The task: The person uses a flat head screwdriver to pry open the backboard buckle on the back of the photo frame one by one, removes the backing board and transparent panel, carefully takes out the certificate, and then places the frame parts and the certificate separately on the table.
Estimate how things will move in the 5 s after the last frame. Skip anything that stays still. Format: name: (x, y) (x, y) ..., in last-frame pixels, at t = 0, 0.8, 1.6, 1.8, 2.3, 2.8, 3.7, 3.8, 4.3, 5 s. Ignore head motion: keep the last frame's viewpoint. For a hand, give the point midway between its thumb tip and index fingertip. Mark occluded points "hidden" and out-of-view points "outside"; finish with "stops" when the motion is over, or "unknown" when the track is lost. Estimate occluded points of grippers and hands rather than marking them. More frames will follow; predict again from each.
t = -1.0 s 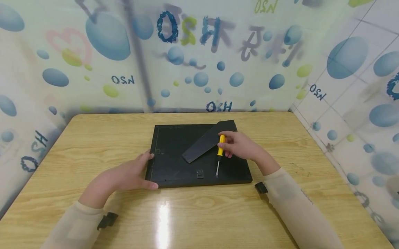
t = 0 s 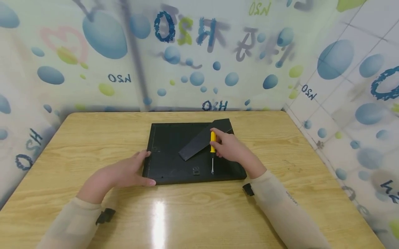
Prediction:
yellow-handled flat head screwdriver: (213, 149) (209, 151) (212, 150) (212, 150) (212, 151) (212, 150) (215, 162) (215, 163) (221, 159) (234, 138)
right hand: (207, 137) (201, 141) (205, 139) (206, 139) (204, 138) (205, 138) (210, 157) (211, 159) (218, 154) (232, 128)

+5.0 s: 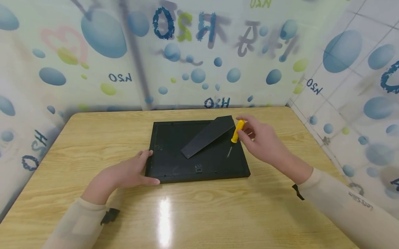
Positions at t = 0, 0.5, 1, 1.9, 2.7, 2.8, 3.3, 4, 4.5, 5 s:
yellow-handled flat head screwdriver: (236, 136) (236, 132) (233, 131) (225, 121) (202, 135) (202, 134) (203, 137) (218, 133) (215, 134) (214, 134)
left hand: (153, 165) (153, 165) (153, 165) (153, 166) (160, 147) (166, 135) (190, 104) (190, 109) stops
right hand: (233, 126) (230, 116) (232, 118) (224, 103) (197, 112) (196, 112) (198, 115) (221, 137) (218, 141) (216, 141)

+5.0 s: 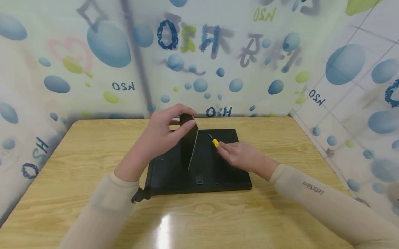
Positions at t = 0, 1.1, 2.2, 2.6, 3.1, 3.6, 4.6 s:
yellow-handled flat head screwdriver: (216, 143) (214, 144) (215, 124) (208, 143) (217, 143) (212, 136) (211, 122)
right hand: (218, 150) (212, 154) (212, 121) (212, 150) (218, 153) (212, 141) (205, 118)

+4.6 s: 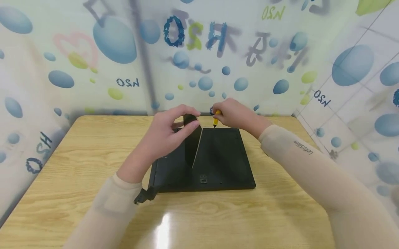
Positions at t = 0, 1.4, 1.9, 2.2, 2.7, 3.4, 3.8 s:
yellow-handled flat head screwdriver: (216, 121) (229, 125) (224, 125) (219, 129) (226, 126) (235, 122) (229, 129)
left hand: (197, 121) (205, 116) (205, 116) (207, 118) (208, 118) stops
right hand: (211, 117) (217, 115) (209, 117) (204, 123) (206, 134) (227, 115) (220, 124)

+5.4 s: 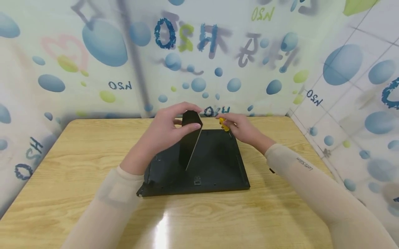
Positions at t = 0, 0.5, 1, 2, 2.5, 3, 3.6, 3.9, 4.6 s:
yellow-handled flat head screwdriver: (226, 127) (235, 122) (222, 129) (227, 124) (254, 141) (253, 155) (258, 153) (261, 161) (261, 161)
left hand: (197, 119) (197, 120) (197, 120) (196, 117) (186, 138) (178, 153) (182, 152) (182, 150) (174, 151)
right hand: (216, 120) (230, 117) (212, 124) (222, 115) (245, 128) (241, 143) (247, 140) (236, 135) (217, 121)

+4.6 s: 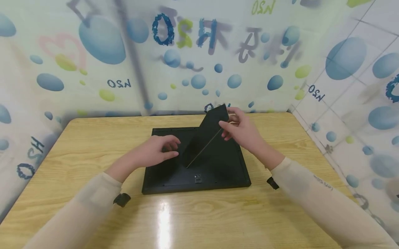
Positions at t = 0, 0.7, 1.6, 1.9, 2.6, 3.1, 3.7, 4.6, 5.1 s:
black photo frame: (196, 160) (197, 160) (197, 169) (198, 169) (198, 170) (198, 171) (198, 172) (198, 175) (200, 175)
black backing board with hinged stand: (196, 157) (197, 157) (196, 166) (197, 165) (196, 165) (197, 167) (195, 173) (195, 177) (196, 173)
left hand: (175, 149) (152, 138) (148, 148) (149, 148) (150, 149) (151, 149) (151, 154) (149, 161) (151, 153)
right hand: (217, 118) (226, 130) (219, 135) (215, 128) (206, 128) (196, 133) (195, 150) (200, 147) (229, 139)

